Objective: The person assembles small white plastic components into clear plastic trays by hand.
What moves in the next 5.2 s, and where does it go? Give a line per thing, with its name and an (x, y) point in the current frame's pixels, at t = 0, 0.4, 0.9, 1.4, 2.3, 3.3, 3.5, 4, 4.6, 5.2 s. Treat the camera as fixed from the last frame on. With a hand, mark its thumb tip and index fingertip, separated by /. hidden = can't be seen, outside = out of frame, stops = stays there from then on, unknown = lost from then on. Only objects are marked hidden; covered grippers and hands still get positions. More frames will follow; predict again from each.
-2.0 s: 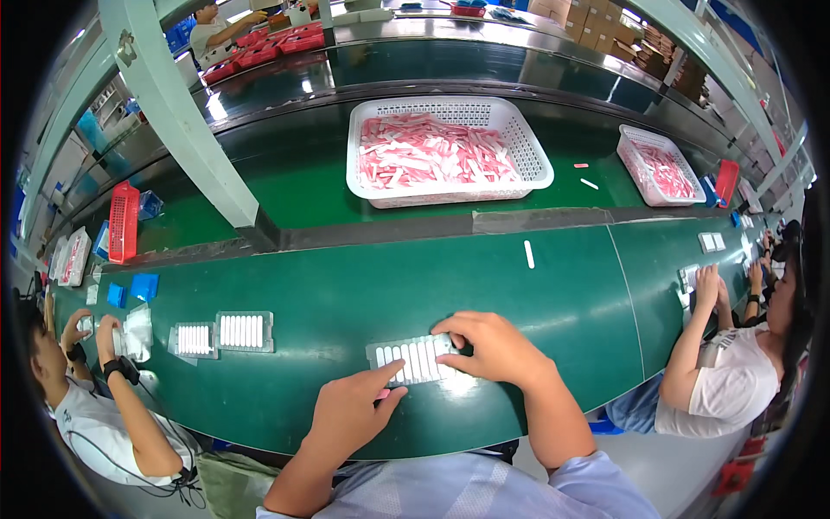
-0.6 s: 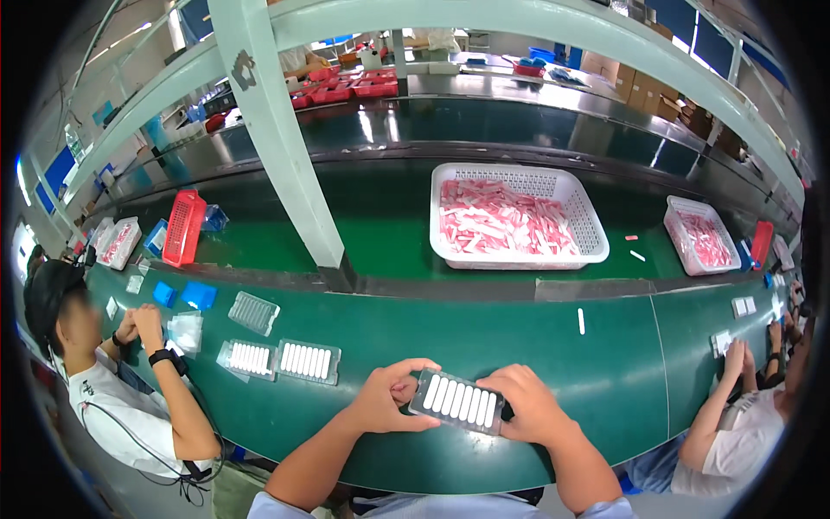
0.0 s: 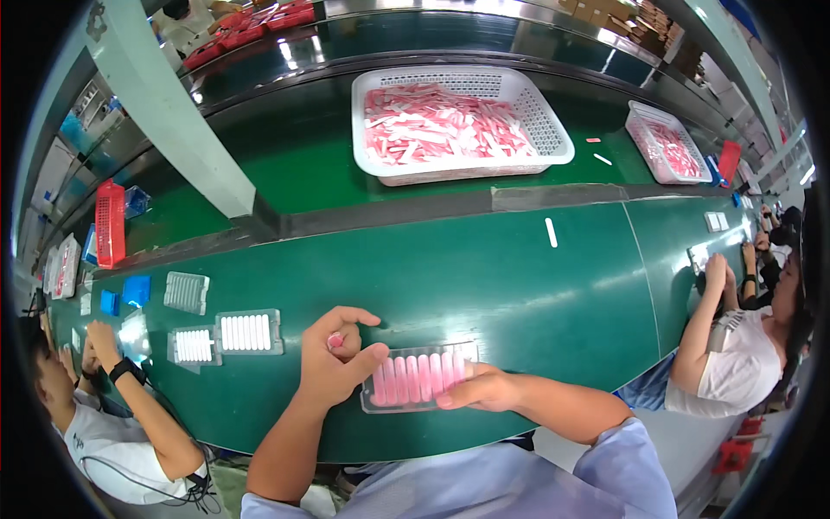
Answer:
clear plastic tray: (418, 378) (415, 380) (420, 377) (415, 356) (428, 361) (362, 312) (370, 316) (399, 340) (431, 394) (432, 396)
bunch of pink-and-white plastic strips: (336, 340) (333, 348) (340, 339) (349, 346) (363, 358) hidden hidden (336, 339) (378, 374) (374, 375)
pink-and-white plastic strip: hidden hidden hidden hidden hidden (447, 330) (443, 332) (442, 337) (435, 394) (437, 399)
left hand: (389, 354)/(375, 324) (379, 354)/(370, 335) (342, 323)/(376, 319) (379, 336)/(405, 344) (385, 345)/(413, 330) (311, 307)/(346, 289) (320, 309)/(355, 294) (355, 327)/(389, 317) (410, 375)/(435, 367) (403, 379)/(428, 374)
right hand: (434, 406)/(399, 385) (438, 409)/(401, 391) (433, 403)/(399, 368) (443, 369)/(414, 339) (448, 371)/(434, 327) (464, 341)/(477, 342) (464, 343)/(472, 346) (467, 339)/(474, 346) (458, 392)/(465, 385) (444, 400)/(407, 358)

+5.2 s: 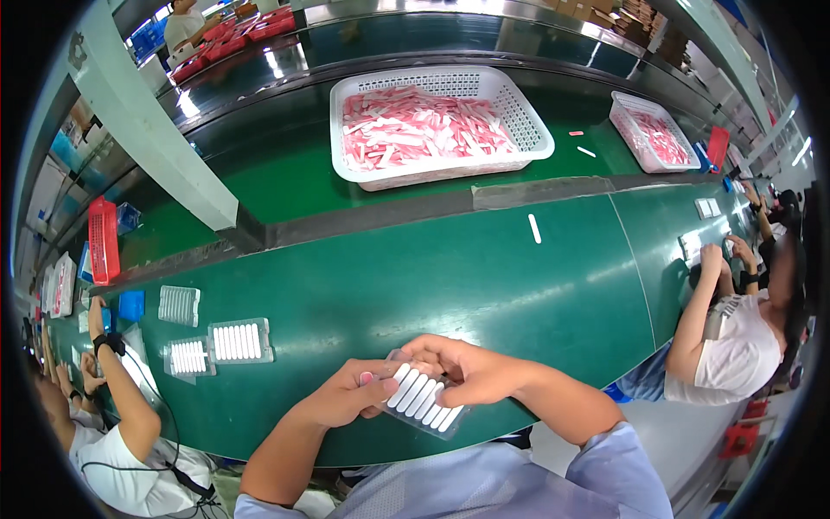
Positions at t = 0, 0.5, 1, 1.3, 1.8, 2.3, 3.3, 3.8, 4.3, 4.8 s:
clear plastic tray: (424, 397) (424, 385) (419, 381) (413, 371) (421, 360) (419, 358) (290, 318) (204, 363) (220, 365) (189, 380)
clear plastic tray: (240, 341) (240, 341) (240, 341) (240, 341) (240, 341) (240, 341) (243, 351) (234, 392) (185, 361) (163, 344)
bunch of pink-and-white plastic strips: (366, 378) (359, 366) (354, 361) (343, 351) (329, 352) (316, 348) hidden hidden hidden (192, 406)
pink-and-white plastic strip: (429, 400) (426, 391) (420, 384) (413, 371) hidden hidden hidden hidden hidden hidden
left hand: (394, 381)/(420, 375) (385, 368)/(411, 361) (381, 359)/(407, 349) (369, 342)/(401, 345) (372, 350)/(358, 360) (364, 354)/(347, 354) (283, 381)/(250, 348) (258, 414)/(238, 393) (192, 381)/(182, 363) (192, 389)/(180, 373)
right hand: (436, 401)/(398, 360) (426, 389)/(399, 350) (420, 374)/(408, 344) (453, 354)/(434, 311) (426, 392)/(389, 344) (441, 379)/(386, 354) (339, 300)/(295, 294) (245, 340)/(218, 351) (267, 337)/(233, 352) (239, 372)/(190, 356)

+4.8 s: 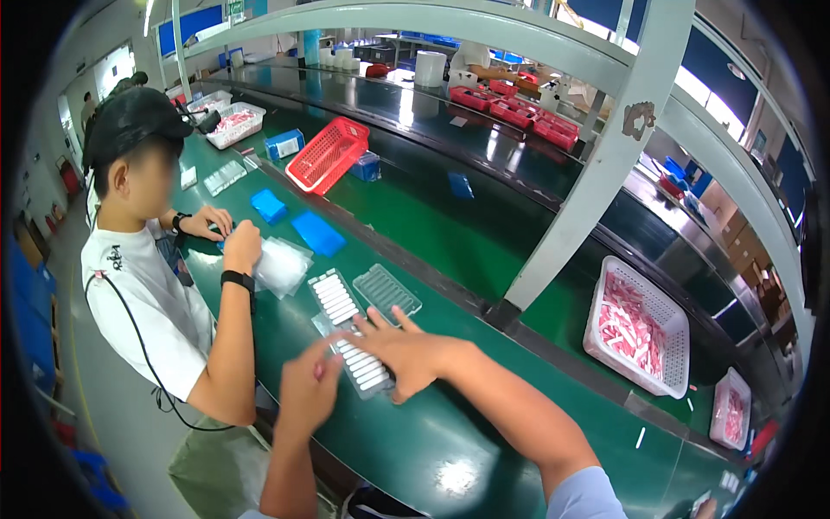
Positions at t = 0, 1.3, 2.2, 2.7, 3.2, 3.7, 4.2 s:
clear plastic tray: (386, 293) (539, 480) stops
bunch of pink-and-white plastic strips: (320, 370) (467, 477) (467, 480) (479, 485) (465, 482) (470, 486) (483, 490)
pink-and-white plastic strip: hidden hidden hidden (537, 486) (567, 476) (534, 476) (546, 477)
left hand: (338, 360)/(337, 338) (486, 480)/(495, 471) (479, 492)/(490, 473) (499, 496)/(510, 483) (480, 490)/(488, 475) (485, 489)/(494, 478) (500, 497)/(507, 496)
right hand: (390, 384)/(354, 332) (559, 494)/(566, 487) (522, 476)/(523, 453) (542, 493)/(536, 491) (569, 483)/(573, 474) (514, 511)/(521, 488) (545, 505)/(550, 499)

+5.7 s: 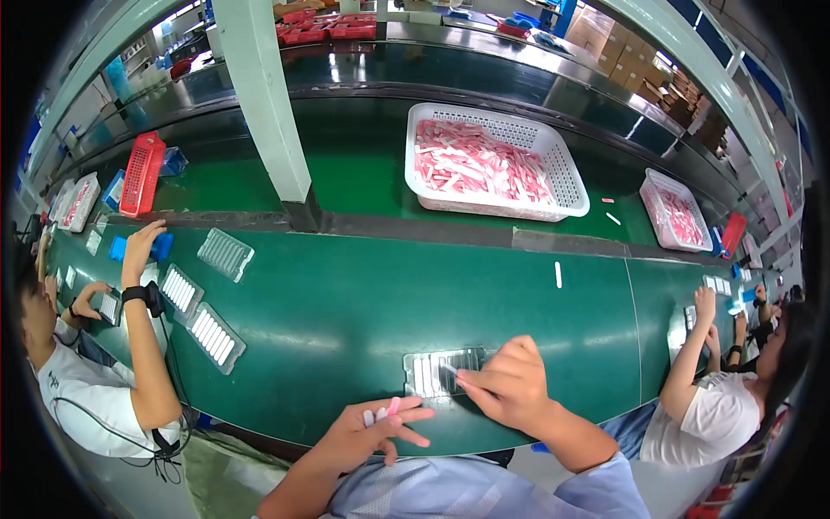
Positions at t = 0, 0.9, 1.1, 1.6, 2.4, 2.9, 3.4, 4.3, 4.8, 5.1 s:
bunch of pink-and-white plastic strips: (383, 413) (390, 419) (404, 421) (417, 408) (421, 401) (395, 395) (433, 382) (444, 372) (424, 348) (426, 348)
pink-and-white plastic strip: hidden hidden hidden hidden hidden hidden hidden (472, 361) (478, 345) (472, 373)
left hand: (401, 409)/(416, 400) (410, 434)/(428, 403) (417, 439)/(432, 399) (416, 420)/(399, 374) (423, 410)/(442, 414) (399, 405)/(419, 405) (434, 390)/(453, 401) (449, 376)/(456, 381) (427, 348)/(433, 359) (425, 346)/(432, 353)
right hand: (463, 388)/(463, 382) (462, 407)/(461, 387) (455, 413)/(455, 391) (423, 416)/(420, 407) (446, 406)/(432, 396) (465, 399)/(470, 381) (453, 378)/(448, 375) (488, 347)/(485, 343) (492, 351)/(493, 350) (477, 399)/(476, 390)

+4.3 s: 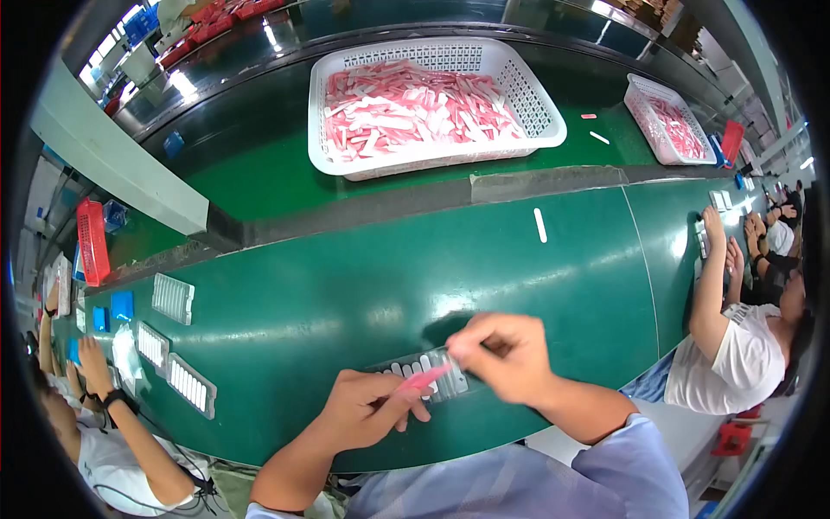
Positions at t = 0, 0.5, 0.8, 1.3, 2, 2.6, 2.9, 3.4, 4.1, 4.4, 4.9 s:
bunch of pink-and-white plastic strips: (411, 384) (379, 364) (383, 362) (420, 387) hidden hidden hidden hidden hidden hidden hidden
pink-and-white plastic strip: (438, 371) (444, 349) (450, 370) hidden hidden hidden hidden hidden hidden hidden hidden
pink-and-white plastic strip: hidden hidden hidden (435, 379) (441, 356) (443, 379) (429, 376) (427, 374) (435, 350) (440, 377) (427, 379)
left hand: (417, 389)/(428, 390) (380, 366)/(395, 373) (379, 363)/(393, 363) (424, 394)/(437, 404) (391, 377)/(402, 369) (397, 399)/(405, 386) (401, 400)/(412, 385) (412, 396)/(423, 382) (386, 374)/(390, 359) (380, 373)/(388, 359) (380, 369)/(388, 354)
right hand: (456, 351)/(451, 346) (462, 354)/(464, 352) (460, 401)/(459, 389) (445, 379)/(440, 372) (467, 348)/(468, 356) (454, 371)/(448, 363) (450, 368)/(428, 339) (452, 374)/(436, 330) (445, 358)/(444, 348) (447, 384)/(445, 378) (433, 370)/(420, 339)

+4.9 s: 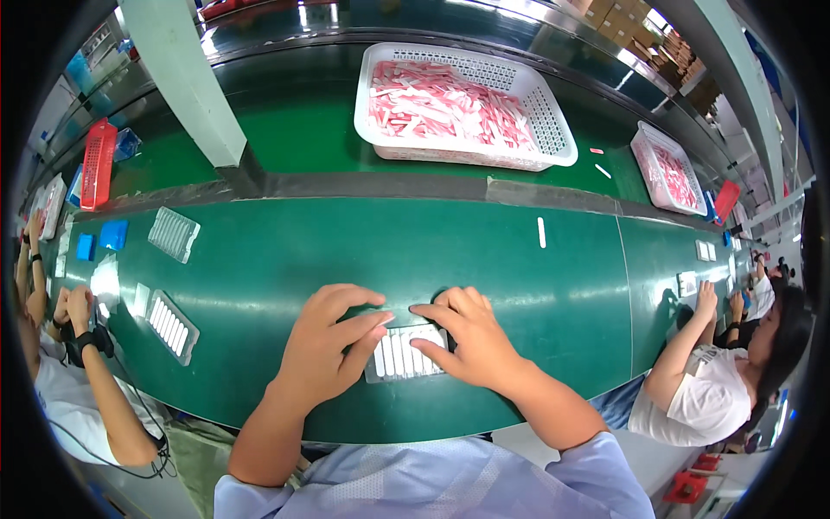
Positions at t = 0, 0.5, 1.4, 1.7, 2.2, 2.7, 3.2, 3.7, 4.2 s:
clear plastic tray: (406, 353) (400, 342) (191, 297) stops
clear plastic tray: (174, 235) (174, 235) (164, 236) (193, 235) (345, 300) (422, 302) stops
pink-and-white plastic strip: (385, 319) (289, 349) (178, 375) (175, 374) (224, 358) (382, 340) (430, 390) (490, 247) (468, 255)
left hand: (380, 330)/(390, 317) (245, 359)/(249, 342) (184, 370)/(186, 379) (176, 372)/(188, 380) (226, 365)/(220, 354) (380, 356)/(372, 356) (435, 395)/(429, 381) (642, 438)/(692, 399) (385, 378)/(426, 352)
right hand: (425, 345)/(418, 312) (436, 375)/(426, 322) (177, 260)/(178, 207) (221, 253)/(196, 188) (385, 325)/(359, 241) (487, 325)/(491, 284) (447, 385)/(450, 379) (504, 249)/(507, 253) (483, 263)/(482, 266)

